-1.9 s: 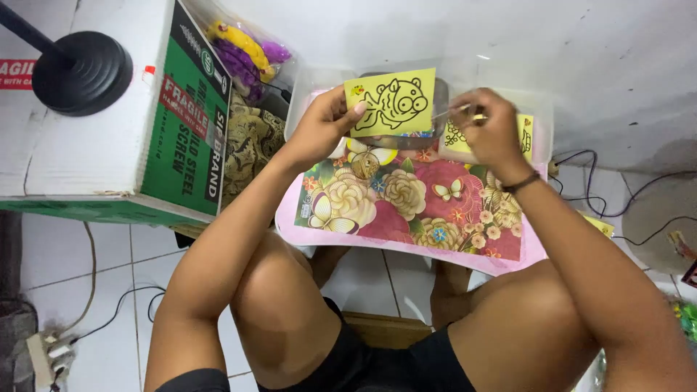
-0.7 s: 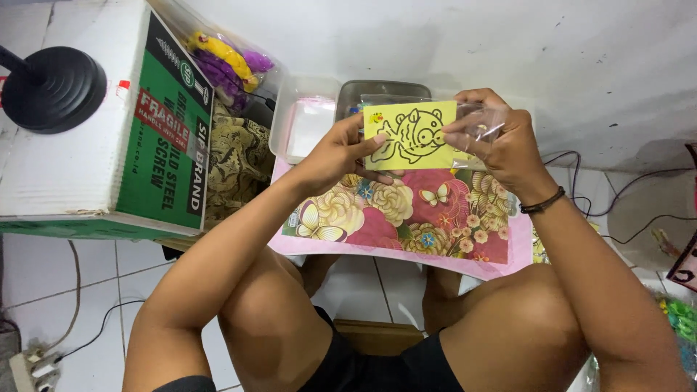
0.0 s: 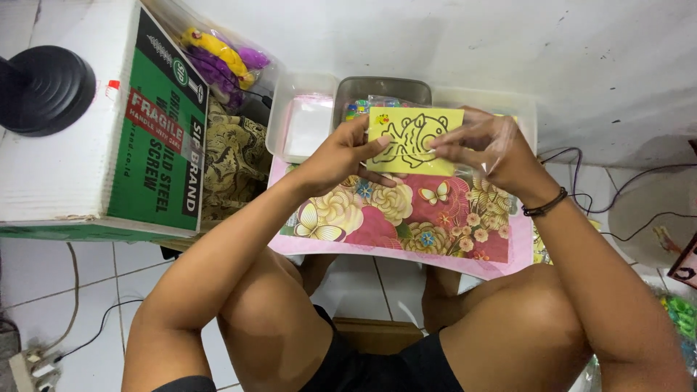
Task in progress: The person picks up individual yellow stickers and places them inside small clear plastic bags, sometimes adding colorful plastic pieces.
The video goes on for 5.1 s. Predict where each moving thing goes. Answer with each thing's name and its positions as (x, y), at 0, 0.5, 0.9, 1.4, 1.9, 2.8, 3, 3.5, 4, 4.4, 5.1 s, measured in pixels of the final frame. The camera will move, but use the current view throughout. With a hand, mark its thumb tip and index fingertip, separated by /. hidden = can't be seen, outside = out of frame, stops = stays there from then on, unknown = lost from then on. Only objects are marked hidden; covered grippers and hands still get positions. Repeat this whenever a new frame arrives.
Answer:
yellow fish sticker card: (414, 140) (363, 83) (370, 88) (376, 97) (372, 99) (371, 99) (370, 103) (373, 116) (395, 132) (405, 142) (405, 159)
small clear plastic bag: (438, 139) (381, 70) (389, 75) (393, 90) (389, 91) (391, 93) (394, 95) (400, 109) (419, 130) (427, 138) (426, 161)
strip of colorful plastic pieces: hidden hidden hidden hidden hidden (436, 95) (441, 88) (452, 102) (434, 121) (420, 131) (407, 148)
left hand: (382, 140)/(395, 130) (338, 97)/(344, 83) (339, 96)/(354, 83) (347, 101)/(361, 89) (345, 103)/(359, 89) (340, 104)/(353, 81) (339, 104)/(351, 83) (337, 111)/(353, 98) (357, 128)/(370, 118) (368, 137)/(383, 126) (381, 151)/(390, 149)
right hand: (434, 157)/(432, 145) (429, 142)/(422, 123) (391, 153)/(394, 145) (389, 148)/(382, 135) (391, 149)/(388, 135) (430, 96)/(433, 86) (461, 78)/(463, 73) (474, 97)/(477, 73) (449, 123)/(465, 102) (428, 132)/(444, 101) (431, 150)/(425, 133)

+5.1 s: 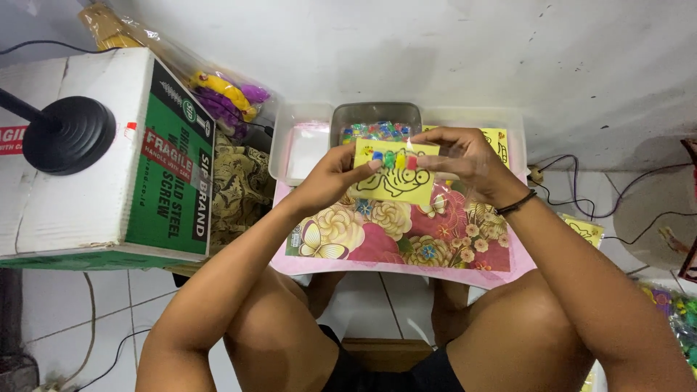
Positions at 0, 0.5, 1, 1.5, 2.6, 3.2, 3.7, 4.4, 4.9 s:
yellow fish sticker card: (394, 171) (404, 168) (403, 172) (402, 172) (426, 145) (406, 168) (402, 159) (398, 166) (405, 173)
small clear plastic bag: (414, 171) (424, 168) (422, 171) (421, 171) (434, 127) (407, 158) (402, 155) (398, 164) (405, 172)
strip of colorful plastic pieces: (395, 160) (393, 153) (391, 155) (387, 155) (403, 156) (391, 186) hidden hidden (391, 193)
left hand: (372, 165)/(381, 163) (372, 163)/(383, 172) (373, 166)/(382, 175) (373, 166)/(383, 174) (372, 152)/(369, 116) (374, 145)/(377, 134) (370, 140)/(381, 131) (376, 153)/(382, 150) (378, 151)/(382, 153)
right hand: (416, 161)/(411, 146) (416, 157)/(422, 155) (414, 151)/(420, 150) (414, 155)/(414, 149) (465, 129)/(495, 64) (433, 138)/(430, 126) (428, 147)/(430, 133) (429, 145)/(430, 139) (429, 153)/(427, 128)

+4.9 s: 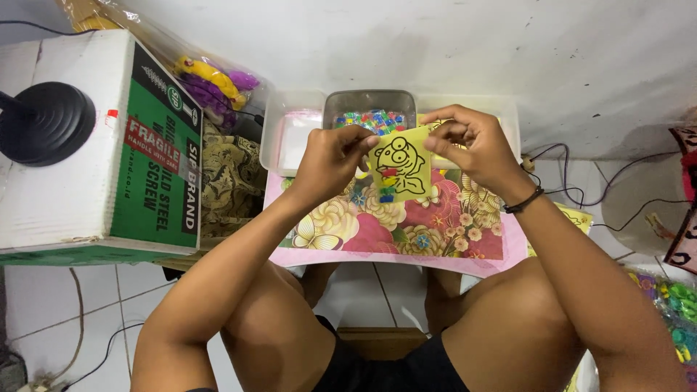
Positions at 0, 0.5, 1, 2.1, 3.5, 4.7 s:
yellow fish sticker card: (402, 164) (409, 157) (403, 161) (401, 150) (637, 229) (558, 261)
small clear plastic bag: (402, 163) (409, 157) (403, 161) (401, 150) (632, 229) (556, 260)
strip of colorful plastic pieces: (388, 185) (396, 179) (392, 182) (390, 174) (609, 245) (542, 267)
left hand: (374, 141)/(378, 144) (382, 150)/(376, 120) (384, 160)/(373, 153) (380, 149)/(368, 140) (398, 153)/(400, 133) (386, 163)/(385, 144)
right hand: (427, 144)/(424, 117) (433, 145)/(437, 103) (426, 150)/(428, 110) (430, 144)/(432, 100) (681, 237)/(680, 231) (573, 280)/(578, 266)

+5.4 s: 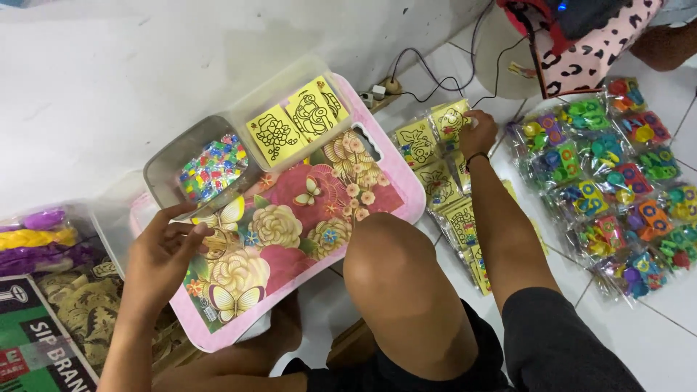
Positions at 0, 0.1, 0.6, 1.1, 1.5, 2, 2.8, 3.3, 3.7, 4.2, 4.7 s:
small clear plastic bag: hidden hidden hidden hidden hidden (158, 204) (113, 216) (117, 209) (172, 221) (186, 232) (195, 224)
left hand: (203, 231)/(194, 209) (203, 231)/(195, 210) (230, 254)/(235, 234) (228, 272)/(229, 256) (214, 278)/(213, 265) (203, 283)/(201, 275) (201, 279)/(204, 262) (134, 239)/(159, 238) (156, 218)/(168, 213) (185, 241)/(191, 233) (193, 250)/(198, 234)
right hand: (471, 129)/(464, 117) (473, 126)/(470, 113) (459, 99)/(453, 95) (266, 101)/(247, 108) (142, 232)/(144, 218) (181, 231)/(170, 219) (115, 220)/(118, 215) (158, 215)/(160, 204) (197, 247)/(197, 244) (175, 239)/(155, 166) (215, 217)/(172, 178)

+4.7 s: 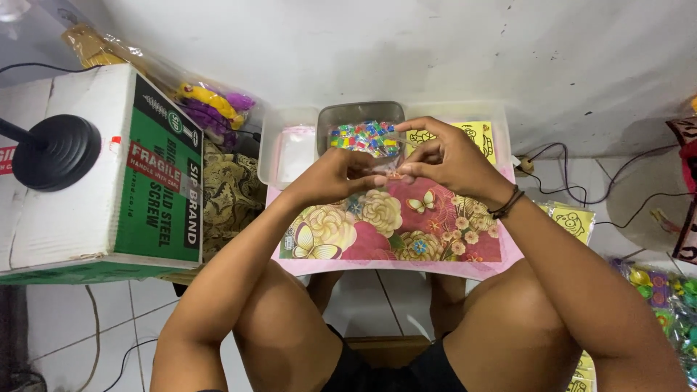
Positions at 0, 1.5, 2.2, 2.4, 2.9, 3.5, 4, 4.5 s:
small clear plastic bag: (390, 167) (382, 183) (398, 197) (408, 194) (409, 196) (404, 195) (394, 172) (387, 167)
left hand: (380, 183)/(381, 175) (387, 205)/(391, 164) (402, 212)/(408, 180) (396, 218)/(410, 181) (390, 228)/(411, 171) (392, 222)/(412, 176) (384, 202)/(390, 161) (372, 182)/(402, 159)
right hand: (409, 171)/(398, 125) (401, 182)/(399, 182) (397, 209)/(388, 201) (397, 215)/(399, 206) (387, 234)/(389, 213) (390, 234)/(383, 215) (444, 136)/(440, 133) (432, 160)/(436, 165)

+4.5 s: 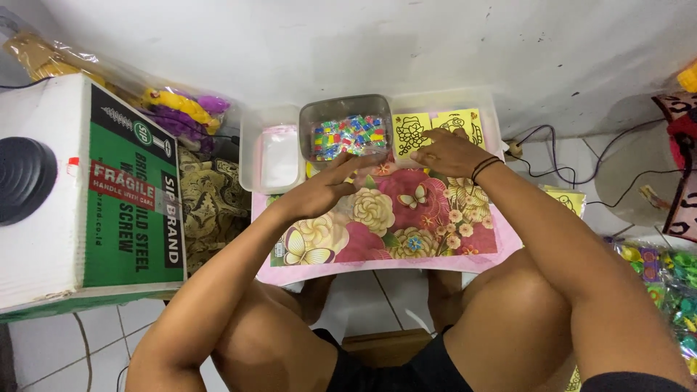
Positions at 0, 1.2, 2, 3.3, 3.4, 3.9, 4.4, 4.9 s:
small clear plastic bag: (365, 169) (362, 155) (353, 167) (362, 168) (363, 164) (382, 170) (388, 162) (385, 151)
yellow flower sticker card: (412, 133) (417, 93) (384, 126) (402, 170) (405, 175) (384, 156) (373, 168) (357, 189)
left hand: (351, 186)/(380, 159) (351, 186)/(348, 150) (350, 177)/(348, 144) (341, 141)/(371, 155) (350, 149)/(369, 152) (364, 177)/(365, 171) (368, 172)/(365, 166) (363, 172)/(362, 164)
right hand: (414, 154)/(418, 158) (450, 96)/(442, 83) (420, 116)/(417, 104) (422, 154)/(416, 144) (423, 161)/(420, 156) (433, 119)/(421, 101) (404, 149)/(398, 135) (387, 172)/(380, 159)

